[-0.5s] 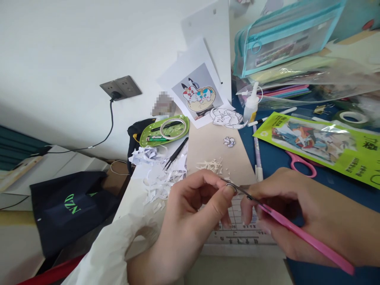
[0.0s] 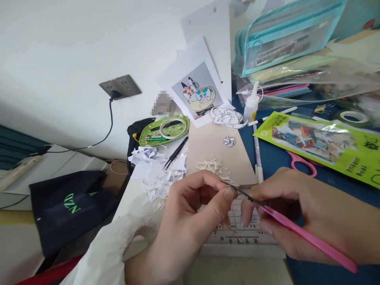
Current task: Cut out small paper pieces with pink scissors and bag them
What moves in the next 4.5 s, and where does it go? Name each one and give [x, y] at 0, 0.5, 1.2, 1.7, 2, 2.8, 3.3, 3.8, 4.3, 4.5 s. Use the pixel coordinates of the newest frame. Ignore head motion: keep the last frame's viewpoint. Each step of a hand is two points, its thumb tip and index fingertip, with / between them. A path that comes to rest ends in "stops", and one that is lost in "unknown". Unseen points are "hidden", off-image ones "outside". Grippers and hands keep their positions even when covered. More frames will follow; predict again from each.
pink scissors: [285, 222] [281, 209] [278, 204] [281, 202] [281, 199] [275, 200] [261, 152] [266, 140] [274, 147] [266, 152]
small white paper cutout: [232, 188] [232, 188] [241, 193] [244, 190] [243, 190] [244, 189] hidden hidden hidden hidden
left hand: [234, 188]/[230, 199] [234, 189]/[229, 197] [245, 192]/[248, 210] [243, 197]/[249, 202] [243, 190]/[245, 206] [245, 191]/[248, 205] [202, 155]/[210, 157] [245, 192]/[247, 158] [193, 149]/[190, 146] [194, 150]/[192, 147]
right hand: [273, 238]/[250, 234] [258, 217]/[248, 218] [252, 200]/[250, 202] [252, 192]/[248, 191] [252, 193]/[249, 193] [248, 191]/[245, 191] [247, 150]/[248, 149] [250, 136]/[251, 135] [256, 142]/[259, 137] [255, 148]/[259, 138]

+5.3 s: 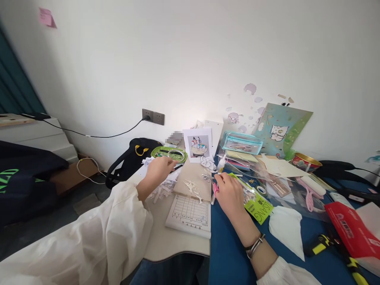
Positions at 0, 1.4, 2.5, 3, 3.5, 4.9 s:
pink scissors: [216, 189] [231, 191] [228, 211] hidden hidden [230, 211]
lime green plastic bag: [254, 202] [254, 202] [254, 202] [254, 202] [254, 202] [242, 189]
left hand: [180, 162]/[178, 163] [175, 165]/[171, 163] [199, 198]/[202, 192] [196, 186]/[196, 180] [186, 173]/[186, 167] unknown
right hand: [214, 181]/[215, 177] [223, 182]/[225, 181] [225, 198]/[225, 197] [199, 183]/[200, 180] [208, 179]/[207, 177] [247, 190]/[245, 188]

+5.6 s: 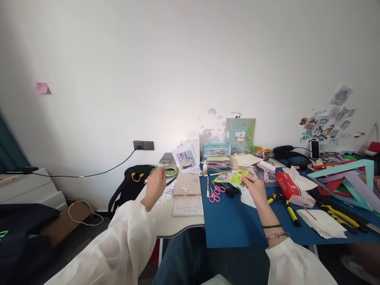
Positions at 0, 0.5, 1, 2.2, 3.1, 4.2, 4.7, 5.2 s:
lime green plastic bag: [233, 177] [216, 228] [185, 269] outside [192, 280] [192, 283] [194, 270] [187, 263]
small white paper cutout: hidden [217, 230] [225, 208] [223, 219] stops
left hand: [169, 174]/[167, 169] [234, 264]/[218, 194] [197, 269]/[183, 227] outside/[194, 242] [193, 258]/outside [191, 255]/[194, 283] [200, 264]/outside [208, 276]/outside
right hand: [241, 175]/[241, 176] [222, 227]/[225, 236] [230, 203]/[230, 205] [202, 257]/[198, 273] [191, 257]/[193, 274] [197, 265]/outside [196, 268]/outside [203, 284]/outside

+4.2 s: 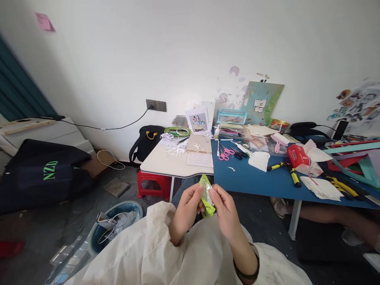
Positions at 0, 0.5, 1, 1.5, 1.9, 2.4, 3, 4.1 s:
lime green plastic bag: [207, 196] [207, 191] [199, 191] [198, 188] [203, 192] [205, 194] [203, 194] [196, 185]
left hand: [205, 183]/[205, 200] [211, 190]/[208, 206] [214, 200]/[207, 213] [215, 197]/[209, 207] [212, 210]/[211, 175] [212, 207]/[212, 182] [209, 203]/[213, 185] [205, 194]/[196, 173]
right hand: [210, 189]/[209, 204] [206, 193]/[212, 205] [209, 206]/[207, 207] [212, 194]/[211, 193] [211, 193]/[211, 201] [218, 196]/[213, 200] [214, 197]/[213, 195] [230, 171]/[231, 167]

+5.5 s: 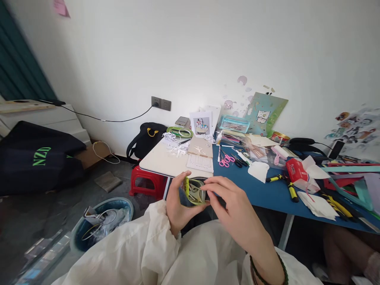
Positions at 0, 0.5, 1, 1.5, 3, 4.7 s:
lime green plastic bag: [195, 191] [196, 194] [197, 190] [195, 197] [190, 192] [175, 150]
left hand: [205, 197]/[187, 174] [202, 198]/[192, 176] [205, 197]/[194, 171] [212, 209]/[214, 180] [201, 201]/[186, 170] [189, 129]/[192, 132]
right hand: [211, 191]/[199, 191] [201, 207]/[196, 204] [215, 198]/[204, 190] [205, 223]/[217, 223] [204, 150]/[205, 149] [197, 141]/[196, 141]

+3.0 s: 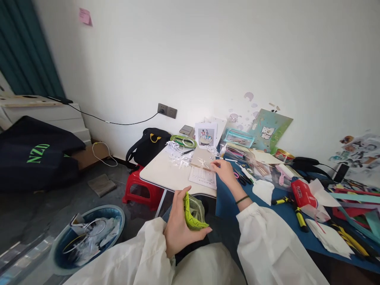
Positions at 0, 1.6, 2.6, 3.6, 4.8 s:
lime green plastic bag: [194, 214] [180, 161] [184, 163] stops
left hand: [205, 225]/[191, 188] [196, 141]/[198, 144] [200, 146]/[200, 148] [201, 144]/[201, 146] [199, 141]/[199, 144]
right hand: [210, 164]/[210, 163] [202, 154]/[201, 154] [204, 152]/[203, 153] [203, 149]/[202, 150] [201, 155]/[202, 155]

